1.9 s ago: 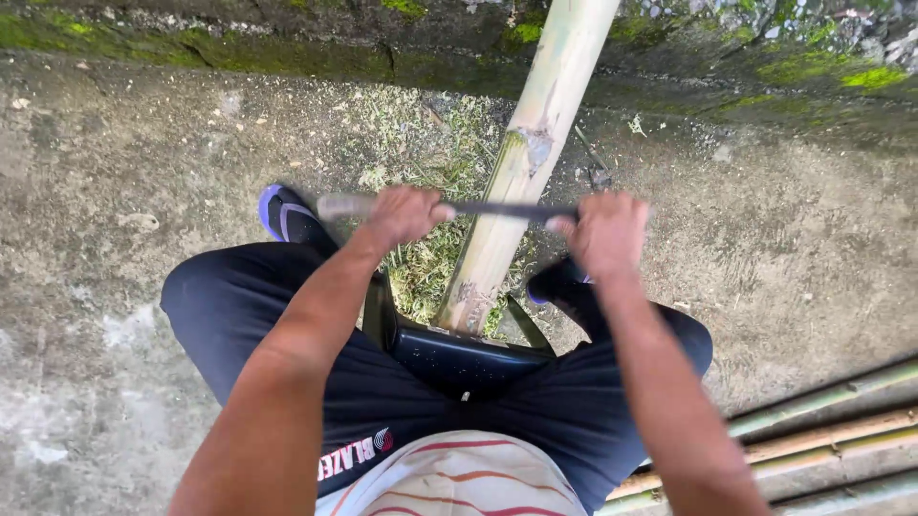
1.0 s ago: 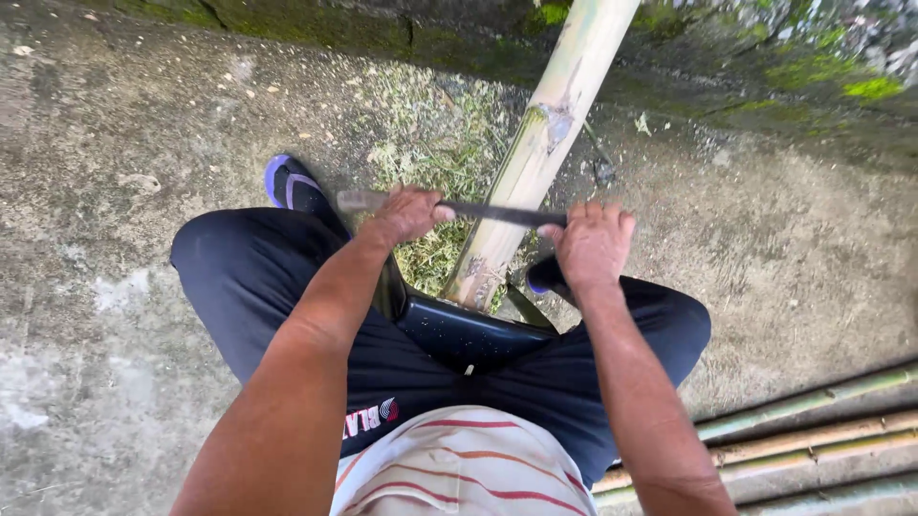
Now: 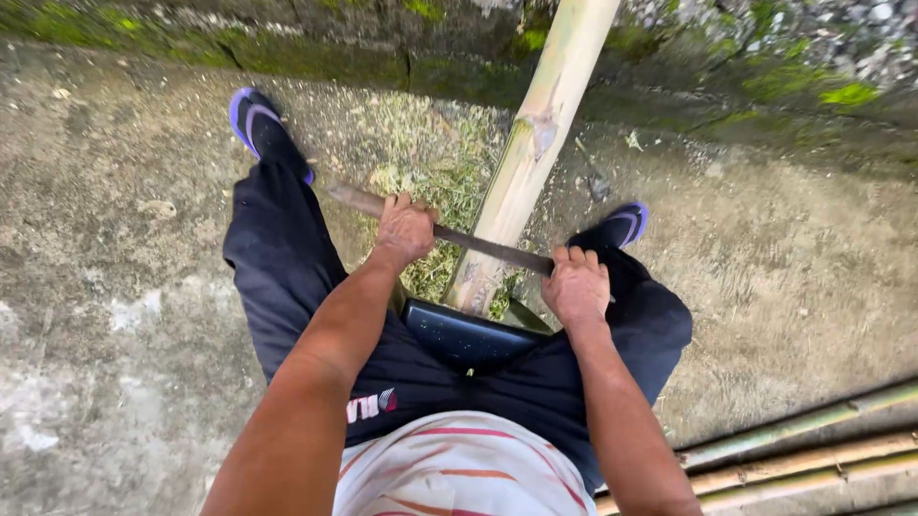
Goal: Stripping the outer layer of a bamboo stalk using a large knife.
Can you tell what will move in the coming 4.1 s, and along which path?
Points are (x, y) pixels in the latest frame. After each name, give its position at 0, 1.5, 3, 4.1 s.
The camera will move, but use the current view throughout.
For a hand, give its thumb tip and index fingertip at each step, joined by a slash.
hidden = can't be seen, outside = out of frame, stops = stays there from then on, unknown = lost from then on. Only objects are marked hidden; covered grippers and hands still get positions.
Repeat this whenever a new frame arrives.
machete with wooden handle: (462, 239) (488, 237) (494, 193) (502, 183)
left hand: (430, 238)/(431, 229) (454, 225)/(457, 230) (463, 181)/(458, 181) (478, 179)/(460, 179)
right hand: (546, 279)/(557, 253) (571, 284)/(577, 252) (587, 231)/(586, 204) (599, 201)/(598, 182)

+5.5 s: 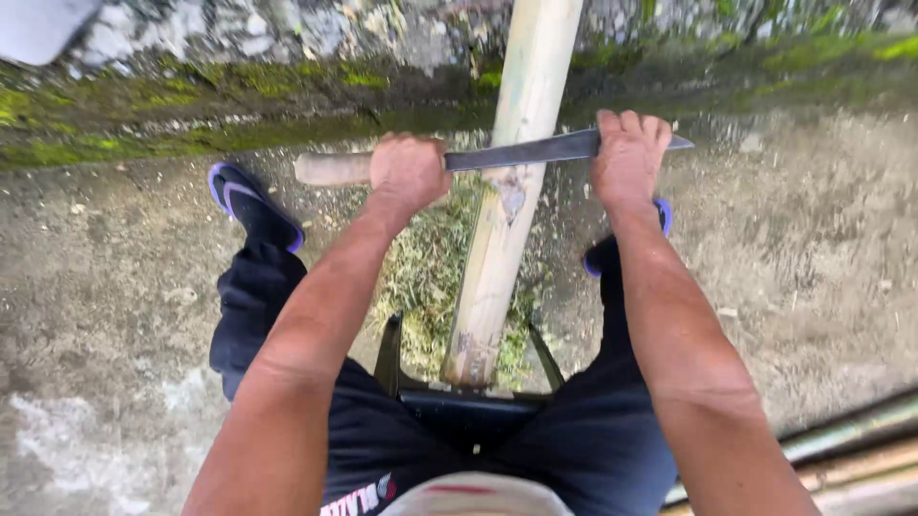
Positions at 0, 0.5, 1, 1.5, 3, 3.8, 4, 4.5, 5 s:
machete with wooden handle: (488, 158) (466, 244) (482, 200) (471, 221) (468, 160) (473, 158) (489, 157) (489, 182) (498, 195)
left hand: (439, 166)/(431, 173) (422, 238)/(413, 255) (432, 227)/(422, 230) (425, 221)/(416, 235) (463, 173)/(427, 174) (447, 176)/(429, 166) (455, 185)/(434, 190) (449, 204)/(435, 213) (454, 241)/(447, 233)
right hand: (610, 144)/(601, 111) (578, 230)/(576, 195) (594, 177)/(593, 156) (588, 215)/(584, 185) (559, 178)/(578, 179) (563, 167)/(589, 160) (574, 162)/(597, 154) (570, 180)/(600, 172) (564, 190)/(592, 180)

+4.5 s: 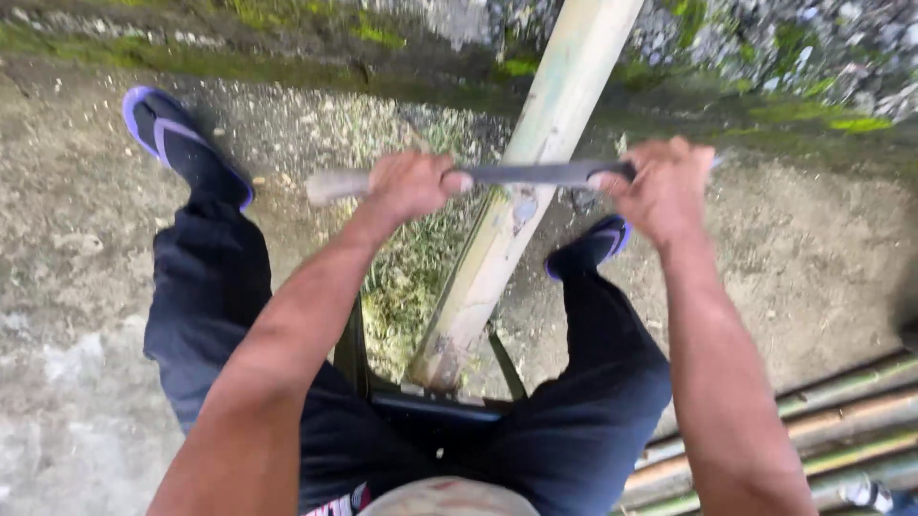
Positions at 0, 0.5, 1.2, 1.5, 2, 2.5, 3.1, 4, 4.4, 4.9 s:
machete with wooden handle: (509, 173) (512, 187) (515, 180) (513, 156) (499, 145) (502, 145) (488, 258) (480, 225) (513, 161) (497, 193)
left hand: (464, 191)/(444, 197) (457, 227)/(446, 216) (464, 204)/(445, 212) (474, 183)/(453, 180) (475, 187)/(436, 185) (459, 185)/(437, 178) (431, 274)/(419, 265) (427, 226)/(421, 213) (439, 159)/(430, 141) (416, 294)/(404, 278)
right hand: (593, 186)/(621, 182) (585, 194)/(612, 188) (585, 183)/(616, 168) (601, 167)/(622, 157) (582, 162)/(608, 153) (587, 163)/(609, 164) (576, 274)/(599, 261) (581, 267)/(580, 255) (620, 208)/(655, 167) (545, 218)/(542, 222)

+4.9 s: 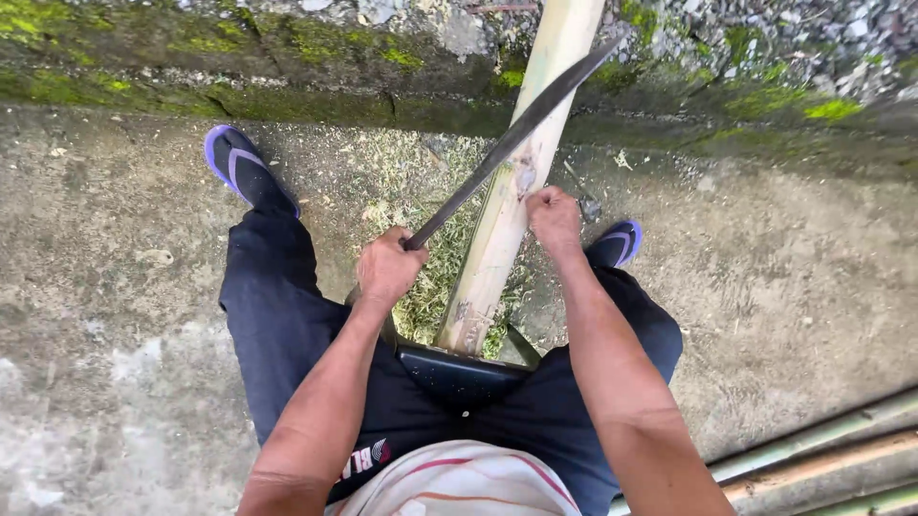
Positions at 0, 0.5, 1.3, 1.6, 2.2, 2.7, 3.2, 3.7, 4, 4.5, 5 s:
machete with wooden handle: (488, 163) (492, 202) (476, 233) (472, 224) (487, 177) (474, 245) (485, 223) (489, 185) (483, 210) (486, 202) (484, 214)
left hand: (422, 252)/(412, 242) (426, 262)/(419, 251) (418, 237)/(409, 228) (424, 220)/(415, 213) (428, 214)/(426, 207) (418, 259)/(415, 252) (434, 223)/(432, 222) (435, 195)/(438, 194) (437, 205)/(426, 212) (432, 197)/(446, 196) (431, 206)/(438, 209)
right hand: (534, 197)/(532, 202) (528, 211)/(528, 211) (547, 191)/(539, 170) (532, 199)/(535, 200) (560, 286)/(587, 250) (542, 257)/(554, 202) (574, 221)/(576, 209) (583, 194)/(588, 178) (578, 217)/(580, 206) stops

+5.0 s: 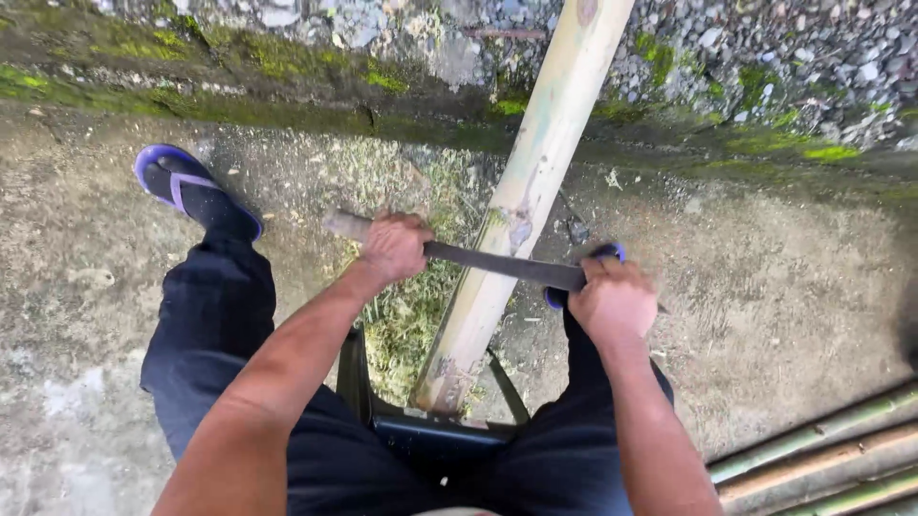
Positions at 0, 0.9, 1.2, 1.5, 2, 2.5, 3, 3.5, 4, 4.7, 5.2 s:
machete with wooden handle: (480, 259) (502, 213) (484, 134) (362, 142) (374, 150) (382, 168) (387, 181) (442, 164) (454, 155) (485, 259) (488, 235)
left hand: (420, 244)/(427, 247) (435, 234)/(440, 220) (418, 238)/(415, 210) (383, 277)/(378, 265) (402, 257)/(403, 253) (414, 259)/(418, 255) (403, 278)/(408, 271) (415, 279)/(423, 272) (408, 254)/(401, 245) (430, 241)/(434, 238) (424, 228)/(447, 217)
right hand: (587, 271)/(591, 257) (607, 218)/(607, 198) (534, 270)/(582, 226) (475, 328)/(517, 286) (460, 289)/(487, 268) (459, 303)/(484, 268) (490, 334)/(475, 296) (529, 314)/(535, 282) (502, 300)/(519, 265) (539, 307)/(568, 274) (547, 266)/(574, 237)

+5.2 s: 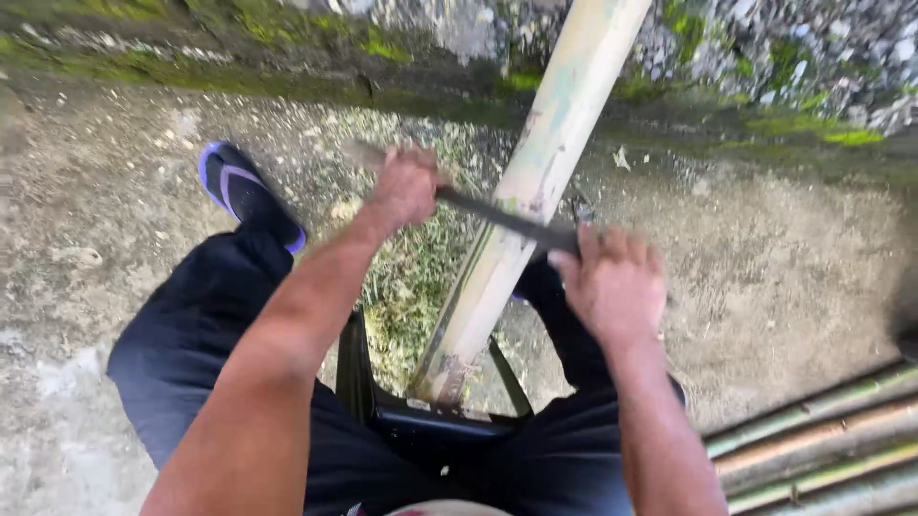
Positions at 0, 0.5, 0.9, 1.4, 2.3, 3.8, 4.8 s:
machete with wooden handle: (495, 215) (486, 248) (488, 246) (494, 218) (511, 183) (507, 185) (516, 180)
left hand: (427, 205)/(451, 193) (429, 227)/(441, 226) (434, 236)/(448, 227) (446, 205)/(449, 203) (456, 171)/(469, 160) (444, 166)/(451, 162) (481, 178)/(464, 170)
right hand: (556, 250)/(585, 221) (546, 289)/(581, 263) (550, 295)/(581, 264) (572, 251)/(603, 222) (598, 229)/(628, 196) (589, 230)/(617, 197) (584, 185)/(634, 204)

